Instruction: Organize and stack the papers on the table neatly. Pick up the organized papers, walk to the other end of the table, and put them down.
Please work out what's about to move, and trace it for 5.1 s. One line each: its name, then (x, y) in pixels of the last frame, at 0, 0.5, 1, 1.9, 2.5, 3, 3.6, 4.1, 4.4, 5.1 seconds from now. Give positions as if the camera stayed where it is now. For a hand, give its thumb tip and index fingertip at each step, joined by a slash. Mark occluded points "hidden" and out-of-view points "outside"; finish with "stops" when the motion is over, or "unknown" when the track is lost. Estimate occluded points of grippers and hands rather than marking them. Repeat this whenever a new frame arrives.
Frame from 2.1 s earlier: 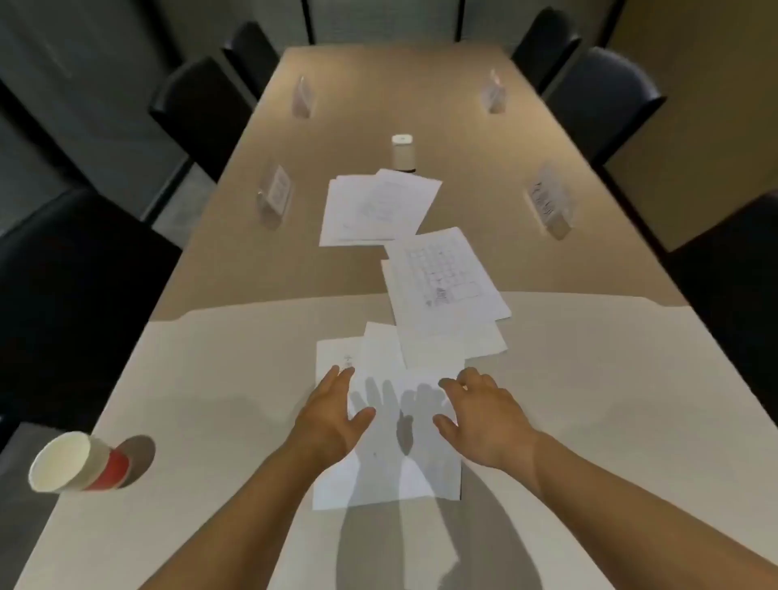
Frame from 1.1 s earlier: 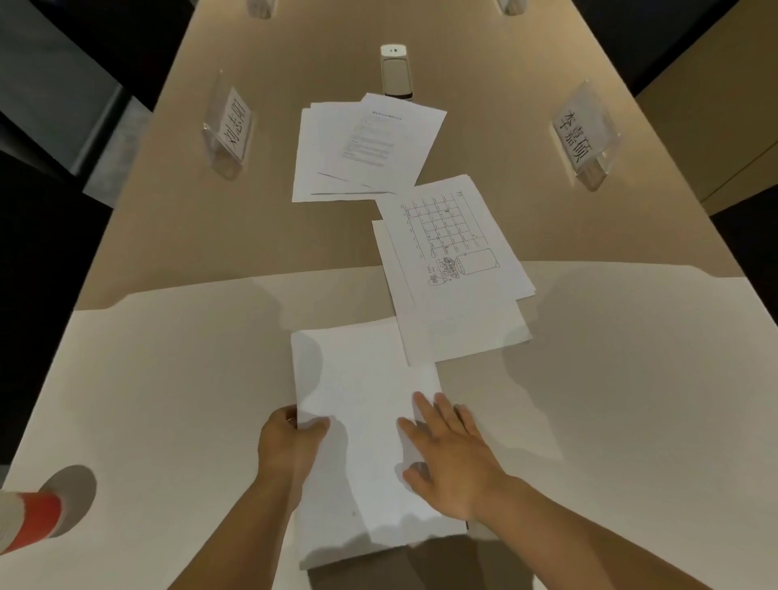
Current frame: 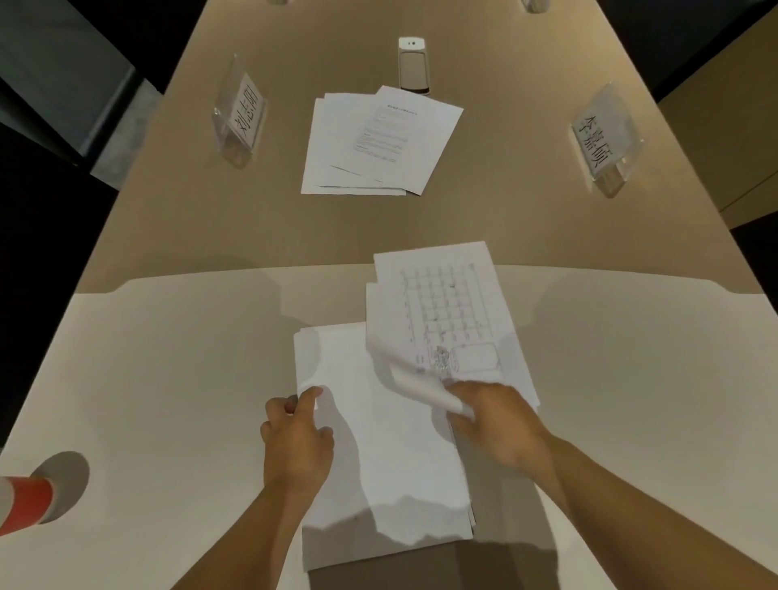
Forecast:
white paper stack with calendar drawing: (450, 335) (428, 404) (405, 413) (394, 425) (406, 410) (429, 321) (429, 321) (488, 354) outside hidden
blank white paper sheets: (379, 438) (316, 387) (316, 387) (321, 378) hidden hidden hidden hidden hidden hidden
left hand: (323, 425)/(320, 386) (377, 410)/(372, 425) (331, 445)/(359, 420) (315, 437)/(316, 415) (351, 404)/(322, 384) (355, 340)/(363, 335) (371, 339)/(378, 316) (412, 342)/(429, 291) outside unknown
right hand: (452, 409)/(441, 396) (413, 537)/(411, 488) (414, 462)/(412, 416) (427, 420)/(428, 394) (450, 410)/(446, 369) (484, 369)/(493, 348) (473, 348)/(467, 321) (586, 390)/(586, 359) outside unknown

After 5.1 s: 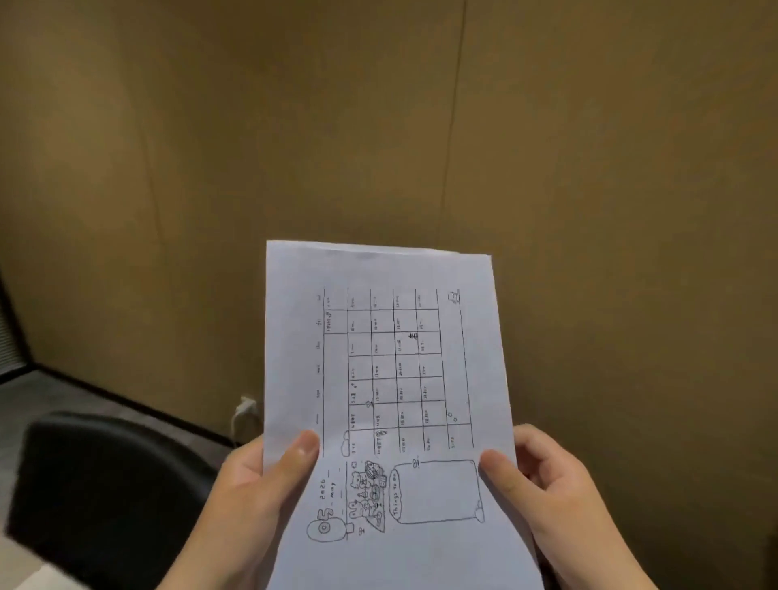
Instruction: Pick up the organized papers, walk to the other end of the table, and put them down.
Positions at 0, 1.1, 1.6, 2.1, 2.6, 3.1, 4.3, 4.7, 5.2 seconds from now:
white paper stack with calendar drawing: (391, 426) (264, 248) (104, 251) outside outside outside outside outside outside
left hand: (314, 442)/(343, 434) (242, 253)/(245, 253) (75, 266)/(78, 264) outside outside outside outside outside outside
right hand: (485, 457)/(476, 444) (288, 252)/(283, 258) (134, 250)/(127, 260) outside outside outside outside outside outside

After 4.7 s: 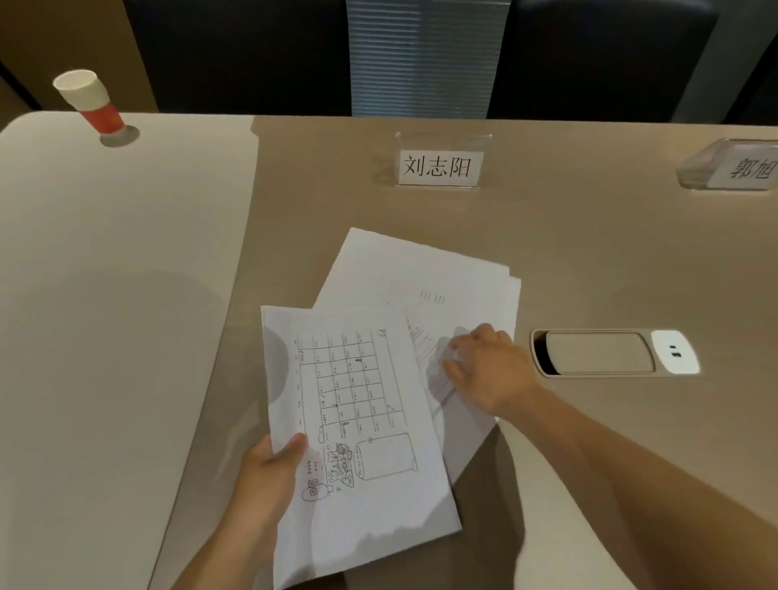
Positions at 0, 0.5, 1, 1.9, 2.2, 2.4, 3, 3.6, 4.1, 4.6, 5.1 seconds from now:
white paper stack with calendar drawing: (353, 428) (350, 428) (354, 429) (389, 443) (404, 440) (436, 419) (428, 431) (416, 456) hidden hidden hidden
printed text paper sheets: (425, 319) (414, 334) (403, 340) (448, 354) (396, 272) (446, 234) hidden hidden hidden hidden hidden
left hand: (304, 440)/(322, 426) (303, 435)/(317, 423) (304, 444)/(309, 422) (319, 465)/(330, 426) (340, 449)/(321, 405) (336, 425)/(344, 396) (362, 441)/(351, 394) (314, 447)/(316, 417) unknown
right hand: (451, 360)/(454, 349) (444, 380)/(450, 379) (437, 380)/(453, 355) (448, 435)/(451, 412) (481, 455)/(475, 407) (505, 446)/(504, 397) (480, 452)/(496, 385) (506, 435)/(498, 395) unknown

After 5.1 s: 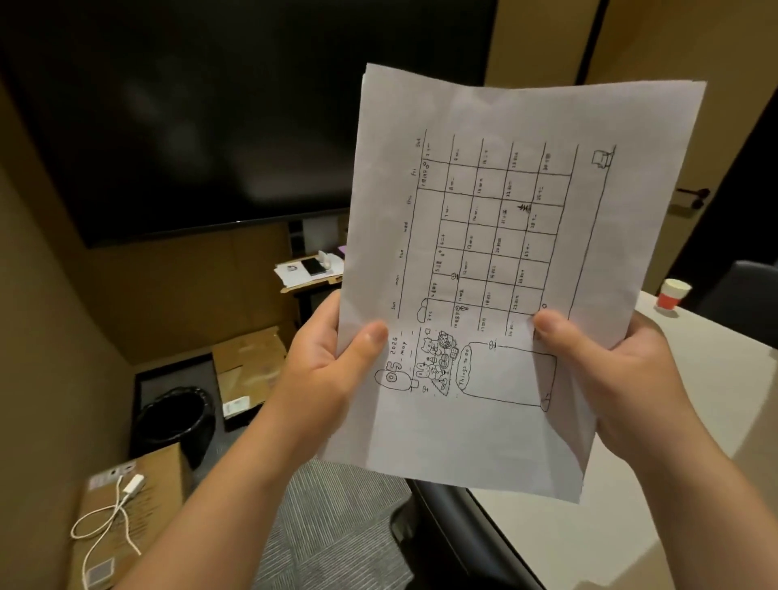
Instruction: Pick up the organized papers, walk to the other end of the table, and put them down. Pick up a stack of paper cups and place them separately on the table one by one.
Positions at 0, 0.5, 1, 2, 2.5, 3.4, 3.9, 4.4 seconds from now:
white paper stack with calendar drawing: (492, 286) (433, 214) (462, 225) (474, 327) (451, 366) (450, 378) (463, 368) (463, 368)
left hand: (382, 326)/(393, 289) (382, 238)/(389, 219) (433, 230)/(442, 225) (491, 322)/(491, 327) (470, 357)/(474, 372) (471, 363)/(468, 371) (494, 345)/(507, 354) (542, 285)/(548, 284)
right hand: (542, 315)/(538, 307) (454, 236)/(453, 233) (476, 248)/(474, 248) (468, 346)/(484, 351) (428, 381)/(430, 388) (416, 401)/(421, 408) (450, 380)/(457, 379) (486, 333)/(484, 332)

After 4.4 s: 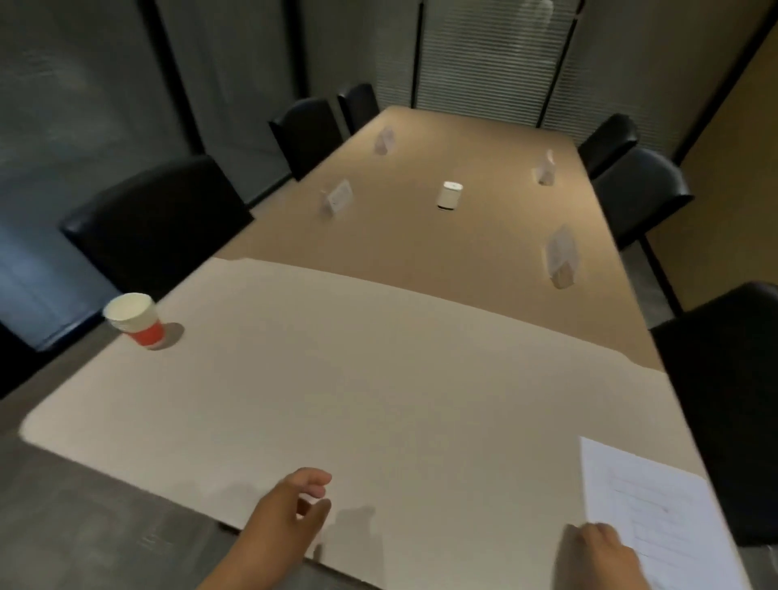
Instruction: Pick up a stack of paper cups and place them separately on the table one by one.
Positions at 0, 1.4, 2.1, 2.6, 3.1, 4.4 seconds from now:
stack of red and white paper cups: (137, 321) (121, 314) outside (5, 118) (104, 90) (289, 140)
red and white paper cup: hidden hidden hidden (47, 120) (131, 86) (309, 224)
left hand: (326, 509)/(334, 490) (70, 339)/(86, 309) outside outside (80, 92)/(92, 74) (273, 136)/(287, 123)
right hand: (579, 554)/(573, 562) (128, 324)/(104, 302) outside (1, 114)/outside (93, 73)/(94, 72) (292, 195)/(296, 200)

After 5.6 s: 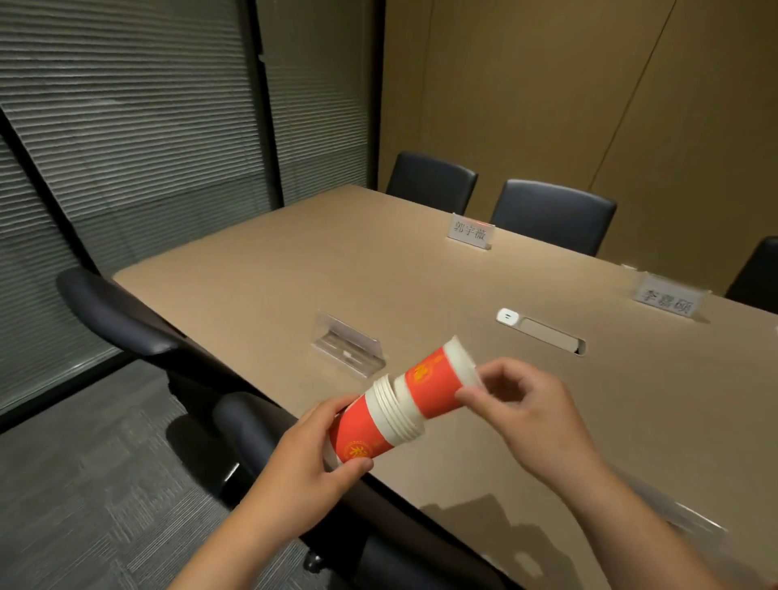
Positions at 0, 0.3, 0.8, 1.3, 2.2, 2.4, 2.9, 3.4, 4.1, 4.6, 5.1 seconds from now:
stack of red and white paper cups: (372, 423) (354, 391) (377, 377) (299, 331) (143, 261) (154, 252) (164, 249) (72, 213) (6, 159) (105, 123) (207, 104)
red and white paper cup: (438, 380) (464, 370) (496, 438) (427, 370) hidden hidden hidden hidden hidden hidden hidden
red and white paper cup: hidden hidden hidden hidden (226, 249) (249, 280) (198, 252) (137, 218) hidden hidden hidden
left hand: (371, 466)/(370, 405) (345, 430)/(349, 377) (368, 406)/(374, 359) (295, 365)/(300, 321) (137, 283)/(140, 251) (147, 272)/(152, 244) (157, 266)/(164, 239) (64, 231)/(70, 202) outside/(1, 158) (92, 128)/(107, 120) (196, 106)/(211, 102)
right hand: (456, 397)/(467, 392) (474, 388)/(473, 389) (493, 465)/(493, 463) (320, 333)/(309, 327) (237, 269)/(237, 270) (254, 295)/(256, 297) (221, 260)/(233, 255) (88, 214)/(85, 215) (22, 162)/(11, 158) (110, 127)/(109, 128) (206, 105)/(208, 109)

